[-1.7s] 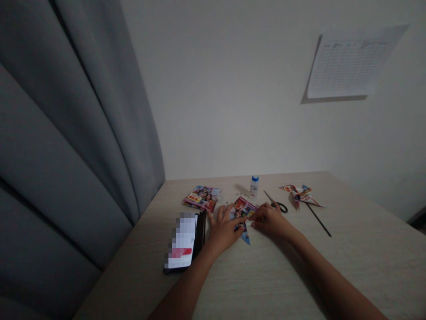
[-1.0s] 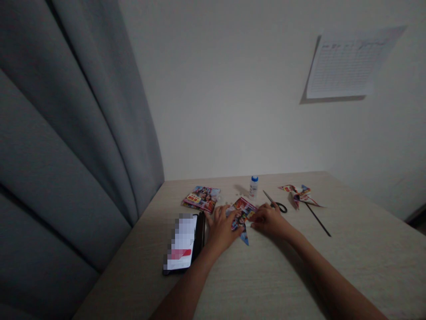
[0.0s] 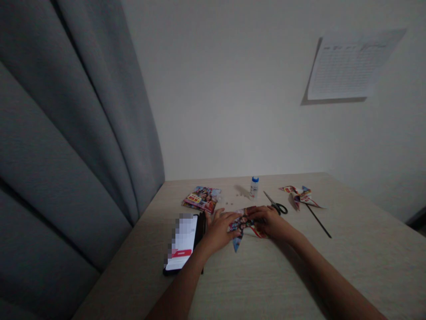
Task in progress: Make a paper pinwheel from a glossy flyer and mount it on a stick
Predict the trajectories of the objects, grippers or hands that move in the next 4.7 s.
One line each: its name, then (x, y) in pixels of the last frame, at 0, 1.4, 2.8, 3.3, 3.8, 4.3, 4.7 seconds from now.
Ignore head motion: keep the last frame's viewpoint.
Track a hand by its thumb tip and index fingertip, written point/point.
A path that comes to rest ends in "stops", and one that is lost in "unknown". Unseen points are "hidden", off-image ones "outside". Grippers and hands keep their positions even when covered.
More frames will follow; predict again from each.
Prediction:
left hand: (238, 233)/(241, 215) (241, 229)/(243, 221) stops
right hand: (258, 225)/(245, 220) (250, 227)/(248, 225) (256, 211)/(251, 211) (258, 202)/(251, 194) (259, 203)/(250, 193) stops

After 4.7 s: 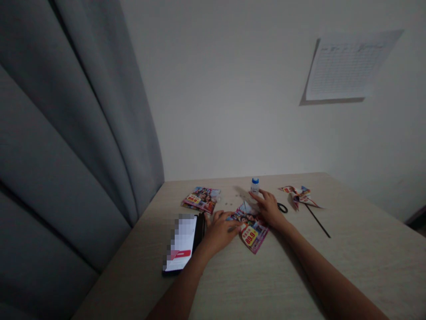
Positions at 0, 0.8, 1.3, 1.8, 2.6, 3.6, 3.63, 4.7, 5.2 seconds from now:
small glue bottle with blue top: (255, 188) (260, 193) (256, 201) (261, 201) (256, 206) (263, 201) (262, 201) (258, 196) (264, 192)
right hand: (262, 203)/(250, 193) (267, 206)/(254, 192) (257, 203)/(258, 195) (260, 201)/(262, 199) (254, 209)/(257, 208) (262, 199)/(263, 198) (262, 199)/(263, 198) (262, 203)/(265, 192) (264, 199)/(266, 185)

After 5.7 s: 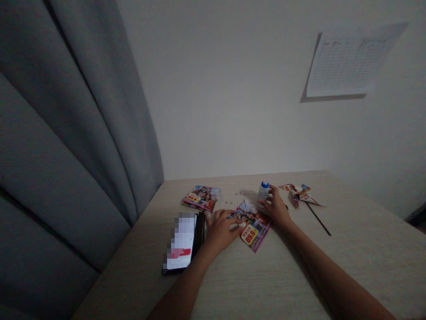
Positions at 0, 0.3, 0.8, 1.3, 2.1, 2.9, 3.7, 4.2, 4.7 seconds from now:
small glue bottle with blue top: (263, 193) (263, 194) (260, 190) (253, 183) stops
right hand: (259, 200)/(266, 187) (263, 203)/(264, 190) (261, 199)/(263, 191) (258, 201)/(256, 190) (260, 230)/(257, 230) (262, 240)/(254, 233) unknown

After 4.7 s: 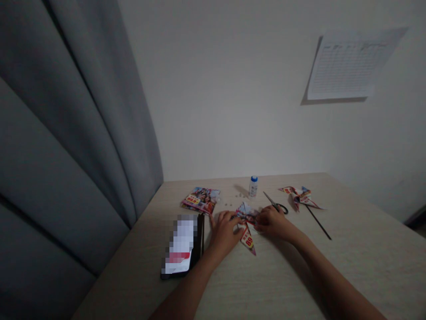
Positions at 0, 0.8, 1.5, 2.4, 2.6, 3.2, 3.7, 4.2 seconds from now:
right hand: (256, 227)/(261, 230) (257, 226)/(260, 228) (257, 232)/(252, 226) stops

